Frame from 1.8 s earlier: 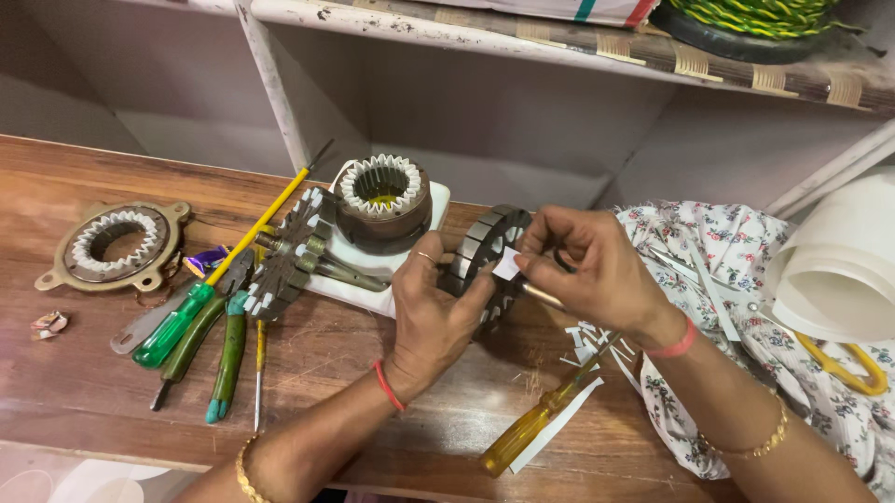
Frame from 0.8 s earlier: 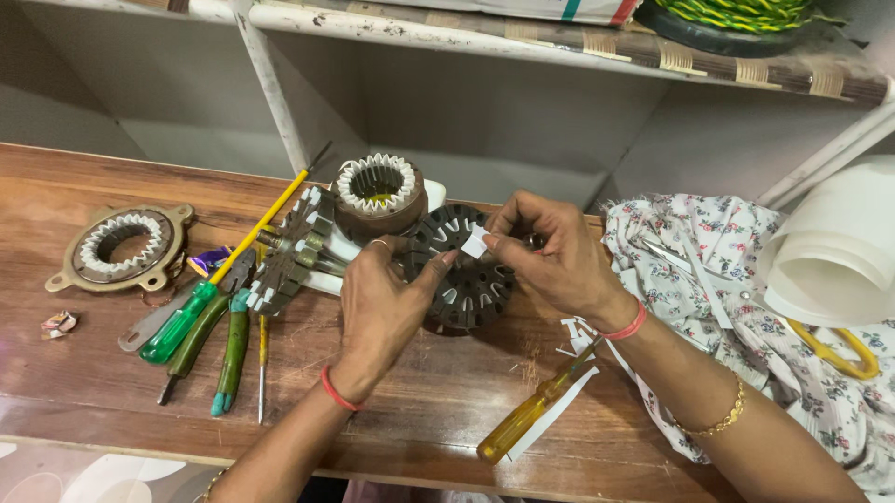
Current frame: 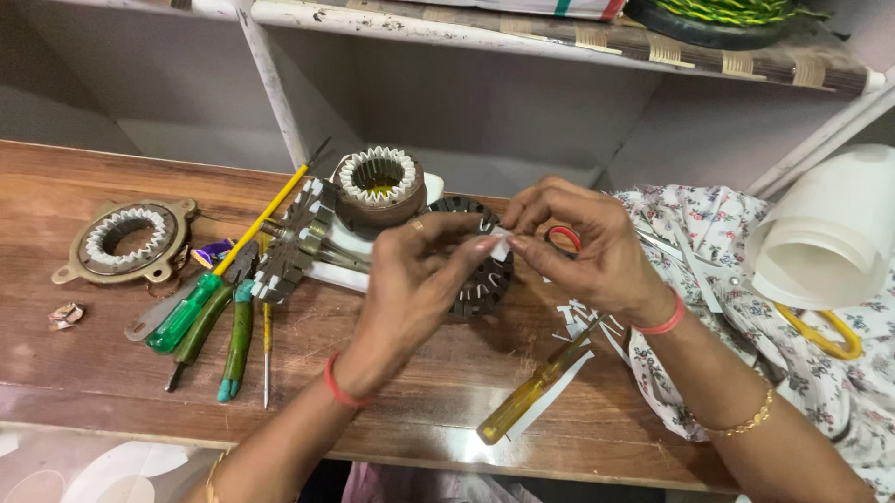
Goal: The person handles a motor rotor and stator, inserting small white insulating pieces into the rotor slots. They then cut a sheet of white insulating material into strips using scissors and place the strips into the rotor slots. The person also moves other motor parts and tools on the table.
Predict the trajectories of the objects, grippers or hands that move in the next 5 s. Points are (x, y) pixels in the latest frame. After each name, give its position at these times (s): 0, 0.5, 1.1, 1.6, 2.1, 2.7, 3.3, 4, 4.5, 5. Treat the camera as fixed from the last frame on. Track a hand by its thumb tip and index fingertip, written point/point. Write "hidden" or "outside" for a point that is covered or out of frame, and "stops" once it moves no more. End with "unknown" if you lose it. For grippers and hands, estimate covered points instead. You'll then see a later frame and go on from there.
small white insulating piece: (499, 245) (533, 222) (544, 239) hidden hidden hidden (624, 237) hidden hidden hidden
rolled white insulating sheet: (828, 231) (828, 231) (868, 212) (878, 219) (809, 217) (637, 228) (653, 216) (586, 241) (607, 242) (600, 240)
left hand: (479, 243)/(479, 230) (532, 209)/(525, 218) (537, 243)/(527, 243) (551, 274)/(543, 267) (581, 323)/(582, 319) (598, 322)/(615, 295) (632, 234)/(630, 242) (527, 292)/(520, 295) (527, 300)/(520, 303) (526, 303)/(521, 307)
right hand: (515, 246)/(522, 243) (550, 212)/(554, 203) (784, 214)/(787, 211) (834, 223)/(848, 216) (881, 273)/outside (693, 298)/(704, 279) (729, 256)/(703, 232) (585, 349)/(555, 303) (560, 332)/(544, 297) (571, 318)/(557, 300)

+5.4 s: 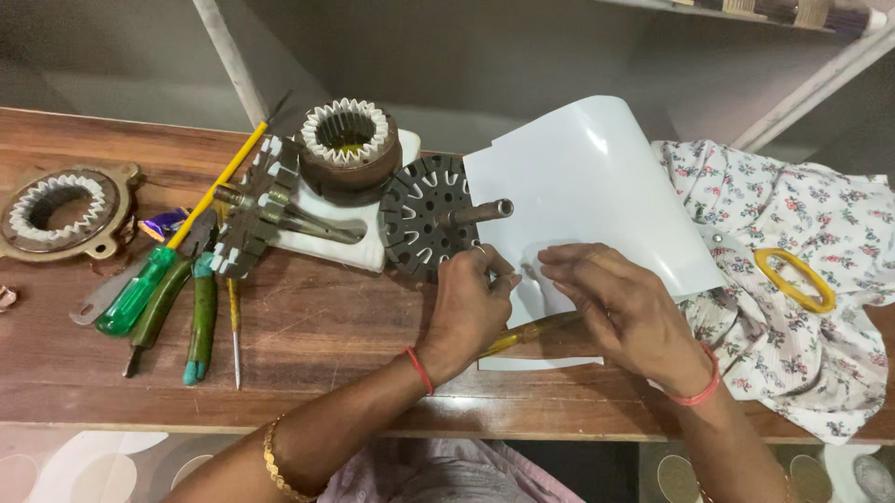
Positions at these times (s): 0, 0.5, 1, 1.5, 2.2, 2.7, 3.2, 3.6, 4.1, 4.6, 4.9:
small white insulating piece: (529, 270) (524, 279) (525, 279) (525, 278) (530, 273) (536, 290) (534, 293) (532, 297) stops
left hand: (514, 275)/(506, 279) (514, 274)/(507, 276) (521, 272)/(511, 261) (523, 277)/(511, 234) (536, 288)/(491, 208) (516, 281)/(514, 257) (525, 289)/(505, 220) (532, 299)/(509, 225) (519, 296)/(508, 221) (528, 294)/(522, 249) (523, 285)/(494, 230)
right hand: (569, 293)/(548, 273) (554, 296)/(542, 278) (528, 297)/(532, 257) (525, 290)/(525, 280) (537, 273)/(536, 276) (547, 287)/(547, 285) (541, 292)/(544, 294) (540, 296)/(538, 289) (554, 297)/(548, 283) (547, 310)/(539, 294) (553, 313)/(540, 292)

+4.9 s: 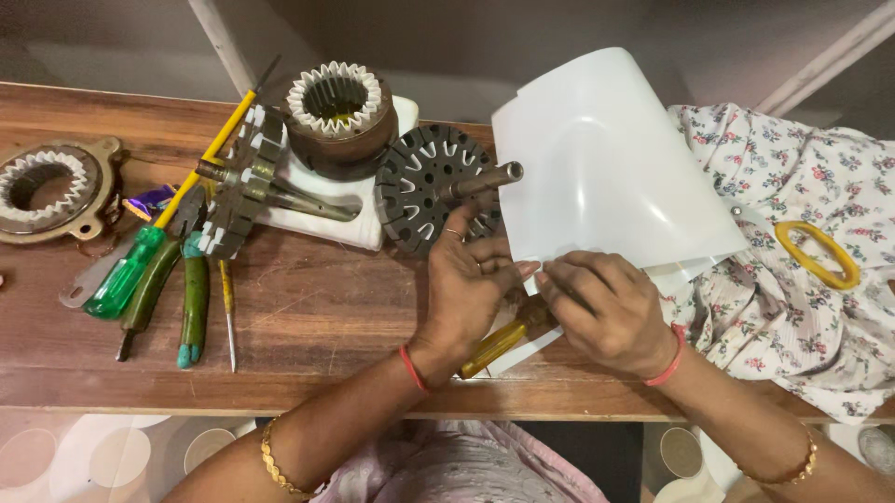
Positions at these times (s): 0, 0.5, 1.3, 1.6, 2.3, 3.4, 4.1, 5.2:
slotted dark motor rotor with shaft: (438, 189) (438, 189) (438, 189) (438, 189) (439, 197) (514, 67) (523, 68) (510, 207)
small white insulating piece: (533, 279) (541, 269) (524, 267) (524, 273) hidden (516, 273) hidden (464, 290)
rolled white insulating sheet: (608, 165) (607, 159) (601, 151) (599, 151) (610, 165) (574, 223) (539, 210) (584, 167)
left hand: (527, 264)/(496, 207) (543, 257)/(544, 269) (511, 257)/(520, 247) (518, 263)/(506, 210) (511, 276)/(503, 260) (517, 264)/(507, 228) (455, 274)/(455, 256) (467, 275)/(459, 244)
right hand: (558, 294)/(544, 271) (554, 279)/(558, 274) (533, 282)/(519, 233) (536, 268)/(522, 211) (465, 208)/(464, 178) (628, 10)/(604, 31) outside/(604, 11) (509, 199)/(541, 185)

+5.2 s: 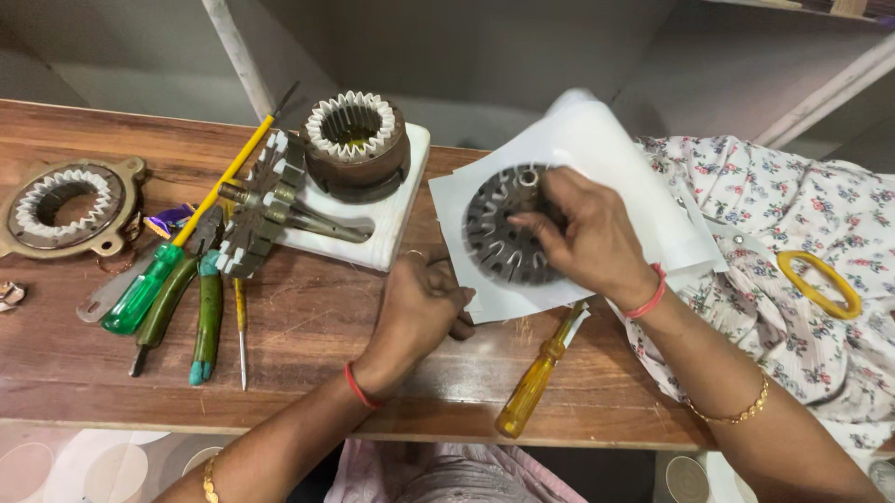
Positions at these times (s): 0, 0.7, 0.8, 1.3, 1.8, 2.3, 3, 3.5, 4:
slotted dark motor rotor with shaft: (517, 226) (510, 227) (513, 226) (513, 227) (514, 226) (523, 224) (664, 161) (718, 229) (727, 232)
rolled white insulating sheet: (587, 189) (582, 193) (586, 192) (584, 192) (586, 194) (592, 190) (503, 198) (521, 182) (523, 169)
left hand: (473, 291)/(465, 261) (473, 296)/(440, 227) (473, 296)/(445, 224) (474, 295)/(438, 229) (457, 289)/(449, 250) (461, 277)/(450, 229) (339, 255)/(354, 212) (374, 231)/(397, 206) (396, 211)/(417, 182)
right hand: (516, 218)/(547, 205) (523, 221)/(528, 202) (523, 219)/(530, 202) (523, 222)/(529, 206) (521, 219)/(527, 209) (531, 209)/(534, 204) (691, 131)/(695, 131) (763, 213)/(756, 207) (695, 156)/(716, 91)

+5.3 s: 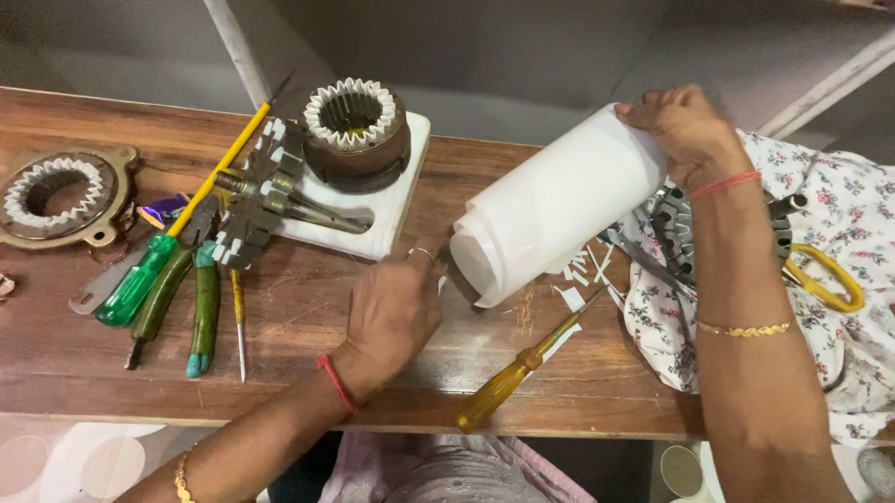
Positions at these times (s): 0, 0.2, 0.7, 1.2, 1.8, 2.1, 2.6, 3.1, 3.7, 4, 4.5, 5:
rolled white insulating sheet: (559, 203) (560, 205) (551, 159) (533, 129) (518, 126) (556, 105) (521, 108) (513, 122) (504, 119) (506, 122) (510, 124) (515, 123)
left hand: (430, 269)/(441, 234) (463, 278)/(457, 251) (485, 235)/(482, 210) (514, 194)/(491, 157) (465, 133)/(474, 145) (497, 193)/(484, 163) (502, 184)/(479, 143) (480, 161)/(465, 136) (464, 155)/(464, 144) (461, 150)/(469, 135) (468, 158)/(469, 132) (479, 174)/(482, 172)
right hand: (622, 108)/(649, 115) (623, 113)/(642, 126) (663, 74)/(647, 78) (612, 102)/(605, 90) (594, 122)/(594, 96) (661, 71)/(657, 76) (586, 128)/(583, 111) (578, 152)/(568, 138) (574, 158)/(565, 144) (580, 215)/(558, 184) (576, 200)/(565, 178) (576, 170)/(571, 148)

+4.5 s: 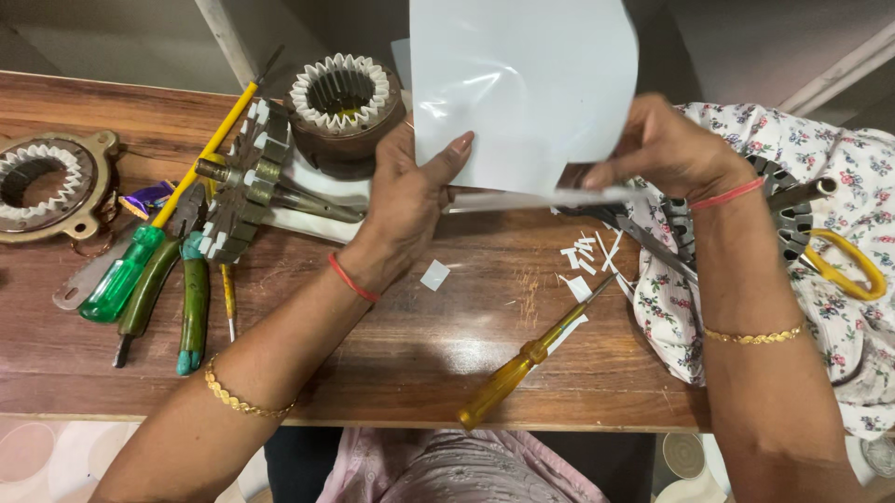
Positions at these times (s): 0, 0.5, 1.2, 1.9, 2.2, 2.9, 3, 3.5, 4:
small white insulating piece: (435, 275) (435, 275) (435, 275) (435, 275) (438, 274) (444, 272) (441, 275) (504, 229) (492, 237)
rolled white insulating sheet: (520, 98) (525, 95) (522, 75) (577, 157) (543, 201) (536, 182) (533, 180) (533, 170) (536, 169)
left hand: (472, 137)/(474, 106) (485, 154)/(488, 151) (494, 165)/(495, 163) (497, 173)/(496, 173) (482, 240)/(472, 217) (483, 205)/(471, 213) (484, 202)/(474, 210) (487, 221)/(483, 229) (484, 225)/(487, 237)
right hand: (591, 182)/(579, 158) (592, 149)/(587, 123) (580, 215)/(562, 198) (498, 233)/(495, 218) (514, 351)/(519, 314) (445, 281)/(467, 282) (440, 280)/(461, 267) (499, 229)/(500, 223) (498, 240)/(500, 235)

